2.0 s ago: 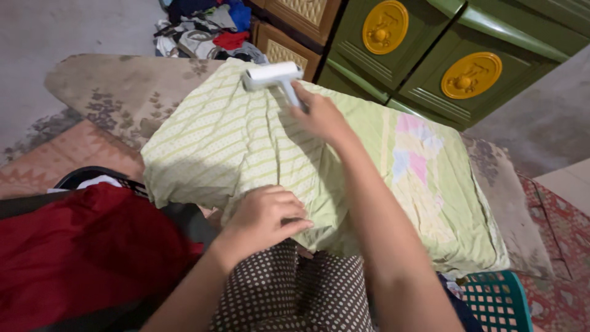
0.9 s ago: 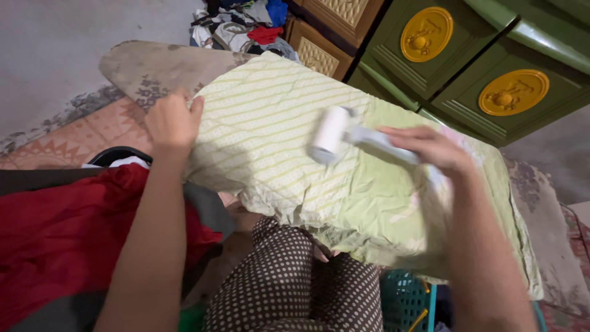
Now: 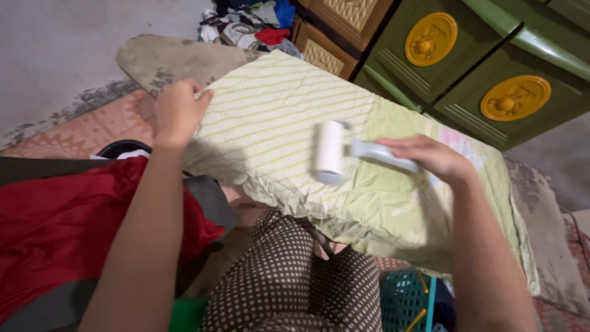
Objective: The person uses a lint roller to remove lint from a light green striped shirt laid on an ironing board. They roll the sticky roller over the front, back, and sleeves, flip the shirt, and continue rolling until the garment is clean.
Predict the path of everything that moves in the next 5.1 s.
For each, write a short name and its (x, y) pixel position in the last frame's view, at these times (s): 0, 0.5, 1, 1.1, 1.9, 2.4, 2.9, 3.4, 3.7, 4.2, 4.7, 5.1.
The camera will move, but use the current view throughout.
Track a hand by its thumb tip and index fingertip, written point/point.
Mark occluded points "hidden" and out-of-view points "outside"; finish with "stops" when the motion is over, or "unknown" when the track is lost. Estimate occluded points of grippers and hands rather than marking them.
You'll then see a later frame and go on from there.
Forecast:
white lint roller with grey handle: (347, 151) (362, 96) (362, 87) (428, 112) outside stops
light green striped shirt: (350, 166) (352, 164) (352, 164) (352, 164) (391, 178) (388, 185) (383, 181) (438, 191) (423, 195) (428, 188) (429, 192) (419, 172)
left hand: (212, 92)/(199, 91) (287, 116)/(242, 75) (288, 117)/(234, 74) (287, 114)/(234, 72) (326, 216)/(325, 200) (366, 187)/(341, 131) (362, 235)/(388, 220) (377, 225)/(376, 199) (397, 133)/(408, 138) (412, 168)/(387, 129) (396, 162)/(392, 134) (346, 80)/(359, 99)
right hand: (393, 154)/(379, 145) (392, 115)/(382, 110) (381, 106)/(374, 103) (438, 138)/(426, 133) (491, 210)/(524, 206) (455, 217)/(443, 210) (442, 198)/(448, 183) (537, 146)/(525, 132) (480, 170)/(476, 159) (478, 163)/(463, 153) (485, 166)/(465, 157) outside

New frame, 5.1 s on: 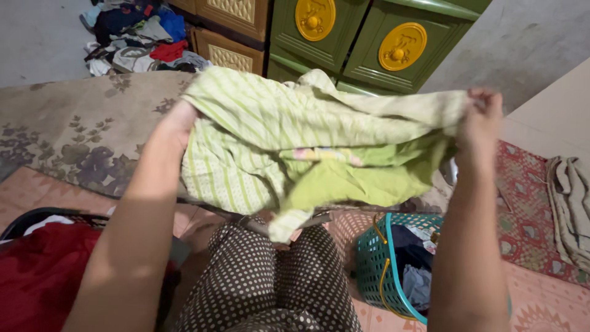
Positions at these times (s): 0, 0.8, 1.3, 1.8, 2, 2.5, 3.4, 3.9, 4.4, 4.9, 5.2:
light green striped shirt: (309, 143) (317, 174) (299, 158) (262, 154) (275, 150) (264, 135) (270, 168) (281, 159) (283, 152) (306, 161) (315, 151)
left hand: (215, 78)/(238, 92) (277, 158)/(278, 124) (251, 143)/(280, 130) (178, 92)/(175, 80) (232, 99)/(244, 97) (203, 39)/(232, 49) (251, 121)/(251, 120) (280, 51)/(281, 64) (238, 29)/(247, 36) (297, 136)/(299, 112) (261, 67)/(274, 67)
right hand: (466, 95)/(471, 82) (362, 146)/(352, 136) (315, 139)/(324, 86) (356, 165)/(322, 101) (337, 146)/(328, 47) (337, 135)/(337, 108) (337, 198)/(321, 189) (334, 140)/(331, 107) (314, 125)/(311, 122) (436, 4)/(415, 2) (411, 39)/(415, 29)

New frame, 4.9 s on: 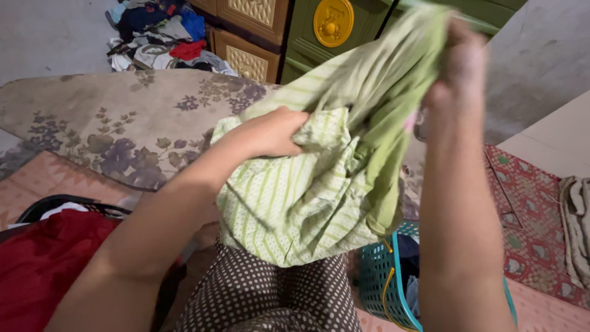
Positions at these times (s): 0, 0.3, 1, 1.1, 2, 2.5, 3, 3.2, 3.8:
light green striped shirt: (318, 166) (327, 156) (324, 169) (325, 169) (308, 164) (312, 150) (315, 146) (315, 152) (306, 161)
left hand: (311, 140)/(314, 118) (281, 73)/(293, 73) (329, 134)/(337, 109) (334, 150)/(344, 136) (306, 54)/(313, 52) (261, 71)/outside (222, 56)/(217, 11) (209, 48)/outside (233, 53)/(237, 42)
right hand: (455, 19)/(435, 16) (428, 52)/(433, 42) (389, 52)/(374, 54) (403, 46)/(390, 48) (346, 94)/(340, 85) (395, 60)/(384, 49) (407, 57)/(422, 16) (402, 62)/(417, 11) (334, 143)/(338, 89)

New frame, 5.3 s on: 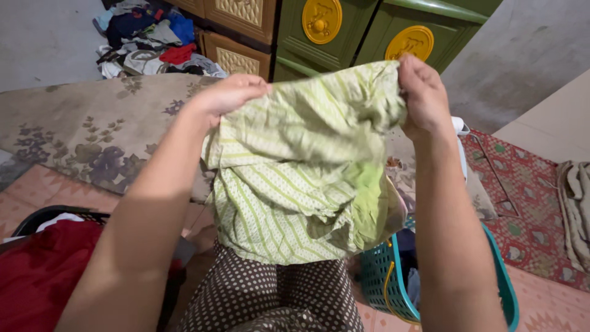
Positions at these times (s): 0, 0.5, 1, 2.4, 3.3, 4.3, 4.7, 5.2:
light green striped shirt: (309, 161) (300, 153) (292, 170) (246, 130) (239, 105) (219, 107) (241, 107) (233, 114)
left hand: (272, 84)/(274, 94) (269, 28)/(273, 34) (250, 147)/(248, 111) (202, 167)/(190, 156) (218, 134)/(212, 114) (205, 122)/(194, 110) (176, 130)/(177, 117) (170, 139)/(163, 122)
right hand: (400, 62)/(390, 75) (365, 75)/(381, 56) (362, 180)/(368, 161) (364, 167)/(385, 140) (385, 132)/(386, 123) (419, 75)/(416, 73) (486, 28)/(481, 27) (365, 114)/(372, 118)

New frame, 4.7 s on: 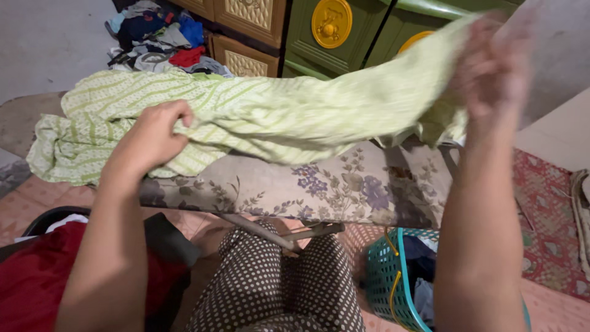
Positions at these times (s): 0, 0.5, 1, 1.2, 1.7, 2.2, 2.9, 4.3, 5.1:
light green striped shirt: (249, 115) (240, 121) (258, 127) (254, 142) (256, 130) (257, 43) (235, 137) (284, 52) (238, 140)
left hand: (184, 138)/(185, 125) (177, 147)/(171, 130) (154, 157)/(161, 146) (173, 175)/(181, 167) (173, 102)/(188, 101) (97, 6)/(95, 5) (87, 168)/(52, 146) unknown
right hand: (503, 38)/(497, 36) (374, 122)/(381, 126) (471, 130)/(465, 130) (421, 196)/(427, 183) (411, 155)/(413, 151) unknown

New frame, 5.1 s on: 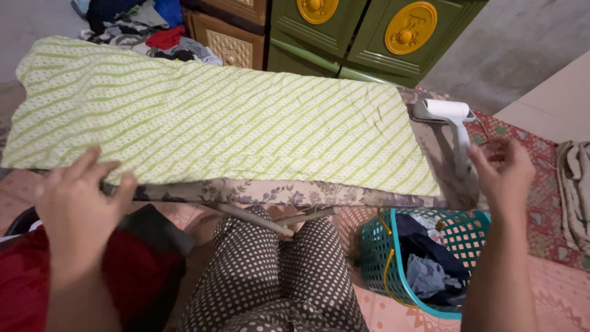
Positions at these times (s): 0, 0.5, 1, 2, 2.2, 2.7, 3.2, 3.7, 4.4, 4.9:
white lint roller with grey handle: (453, 121) (394, 145) (231, 157) (451, 169) (471, 140) (465, 141) (465, 141) (443, 134) (307, 156) (351, 156)
light green striped shirt: (226, 124) (226, 124) (226, 124) (226, 124) (226, 124) (216, 123) (227, 144) (221, 139) stops
left hand: (128, 177)/(119, 163) (215, 190)/(213, 176) (205, 213)/(199, 190) (328, 171)/(319, 141) (311, 187)/(310, 153) (165, 169)/(176, 159) (175, 210)/(158, 216) (210, 148)/(198, 125) (215, 152)/(187, 126) (311, 157)/(308, 129)
right hand: (463, 157)/(475, 149) (433, 142)/(426, 144) (267, 147)/(263, 149) (486, 170)/(484, 182) (505, 157)/(495, 171) (407, 181)/(406, 175) (432, 225)/(435, 217) (453, 149)/(453, 149) (324, 152)/(325, 161) (377, 154)/(382, 158)

